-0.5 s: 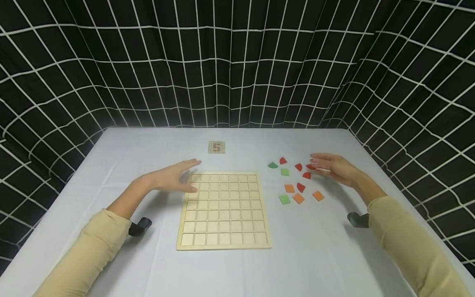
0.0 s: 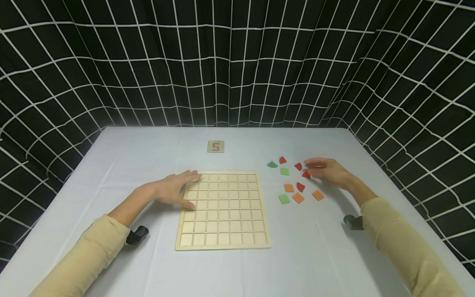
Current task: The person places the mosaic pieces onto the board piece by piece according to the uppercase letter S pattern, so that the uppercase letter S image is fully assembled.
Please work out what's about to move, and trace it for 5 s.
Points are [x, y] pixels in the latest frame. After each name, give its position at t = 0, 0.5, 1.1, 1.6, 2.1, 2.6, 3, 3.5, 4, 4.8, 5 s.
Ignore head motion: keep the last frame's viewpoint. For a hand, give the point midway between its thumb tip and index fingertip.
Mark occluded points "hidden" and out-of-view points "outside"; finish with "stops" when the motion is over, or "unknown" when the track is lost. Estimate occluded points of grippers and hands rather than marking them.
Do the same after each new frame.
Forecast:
red quarter-circle mosaic piece: [307, 175] [306, 175] [309, 172] [306, 170] [295, 169] [275, 169] [261, 172] [246, 176] [235, 180] [233, 184] [232, 185]
right hand: [311, 168] [310, 172] [311, 174] [309, 166] [297, 164] [277, 167] [263, 169] [249, 175] [239, 180] [236, 183] [236, 184]

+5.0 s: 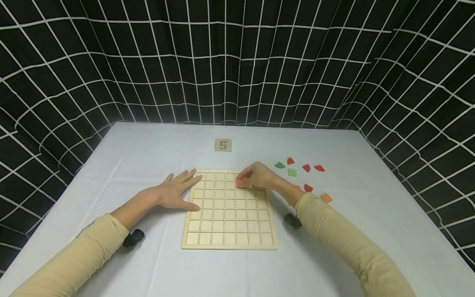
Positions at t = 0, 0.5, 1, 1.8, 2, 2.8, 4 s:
orange square mosaic piece: [296, 189] [296, 189] [296, 189] [296, 189] [296, 189] [296, 189] [294, 178]
right hand: [243, 183] [243, 182] [252, 168] [284, 168] [289, 169] [297, 186] [295, 179]

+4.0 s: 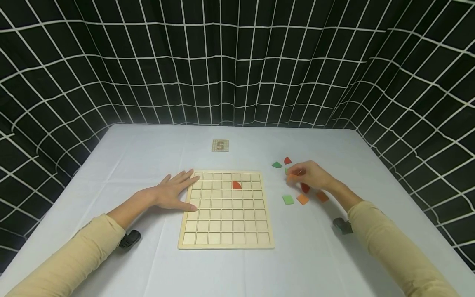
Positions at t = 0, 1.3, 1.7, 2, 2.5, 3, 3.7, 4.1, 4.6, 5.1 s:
orange square mosaic piece: [291, 177] [249, 174] [238, 175] [233, 176] [228, 180] [228, 182] stops
right hand: [292, 178] [251, 171] [240, 173] [234, 175] [230, 178] [229, 181] [229, 181] [228, 181] [240, 163] [265, 150]

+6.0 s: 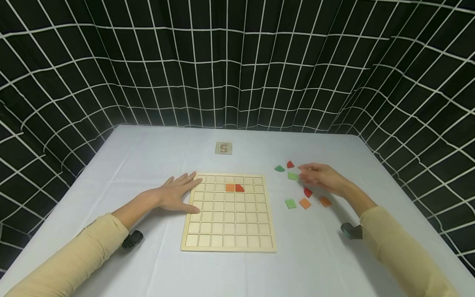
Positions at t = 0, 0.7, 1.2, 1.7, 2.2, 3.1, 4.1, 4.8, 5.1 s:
red quarter-circle mosaic piece: [308, 192] [308, 192] [306, 191] [308, 190] [309, 190] [297, 179] [252, 176] [230, 180] [224, 181]
right hand: [306, 170] [310, 184] [308, 190] [309, 190] [308, 190] [300, 179] [256, 176] [234, 180] [228, 182]

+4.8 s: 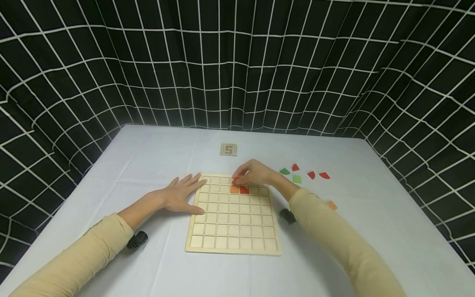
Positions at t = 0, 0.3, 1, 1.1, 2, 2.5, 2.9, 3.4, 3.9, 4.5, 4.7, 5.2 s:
red quarter-circle mosaic piece: [235, 181] [229, 183] [223, 187] stops
right hand: [239, 182] [233, 183] [227, 188] [227, 187] [227, 188] [228, 177] [248, 163] [277, 161] [290, 175] [295, 196] [296, 202] [296, 207]

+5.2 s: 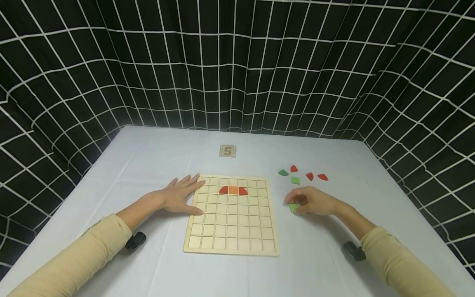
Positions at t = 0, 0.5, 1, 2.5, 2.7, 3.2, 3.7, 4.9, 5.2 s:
light green square mosaic piece: [294, 208] [297, 202] [293, 193] [254, 195] [247, 196] [234, 197] [226, 198] stops
right hand: [294, 208] [296, 204] [294, 195] [256, 194] [250, 196] [237, 197] [230, 198] [236, 187] [249, 178]

